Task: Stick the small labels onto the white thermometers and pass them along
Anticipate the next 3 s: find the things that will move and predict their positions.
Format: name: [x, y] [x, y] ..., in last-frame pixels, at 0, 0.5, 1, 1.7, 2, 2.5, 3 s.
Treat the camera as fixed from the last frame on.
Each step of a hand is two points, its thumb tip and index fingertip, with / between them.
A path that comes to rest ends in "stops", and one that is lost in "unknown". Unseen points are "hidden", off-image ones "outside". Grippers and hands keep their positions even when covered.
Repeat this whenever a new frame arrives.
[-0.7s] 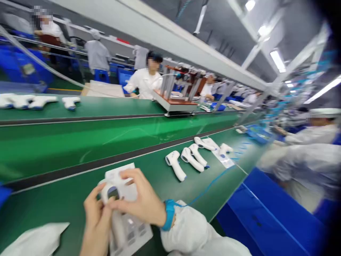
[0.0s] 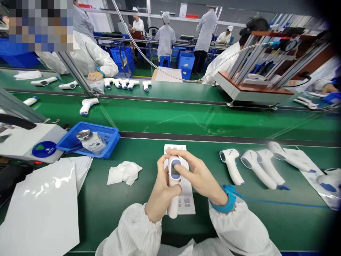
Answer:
white infrared thermometer: [174, 183] [172, 175] [185, 117] stops
white infrared thermometer: [231, 164] [231, 164] [231, 164] [207, 169] [173, 182] [176, 181] [175, 181]
left hand: [182, 186]/[172, 156] [178, 180]/[166, 152] [177, 174]/[180, 161] [193, 176]/[178, 156] [178, 171]/[165, 155] [181, 174]/[171, 157] [182, 175]/[171, 157]
right hand: [176, 166]/[168, 153] [176, 174]/[173, 153] [180, 135]/[182, 127] [206, 178]/[203, 175] [177, 220]/[171, 202] [192, 198]/[188, 197] [190, 199]/[189, 203]

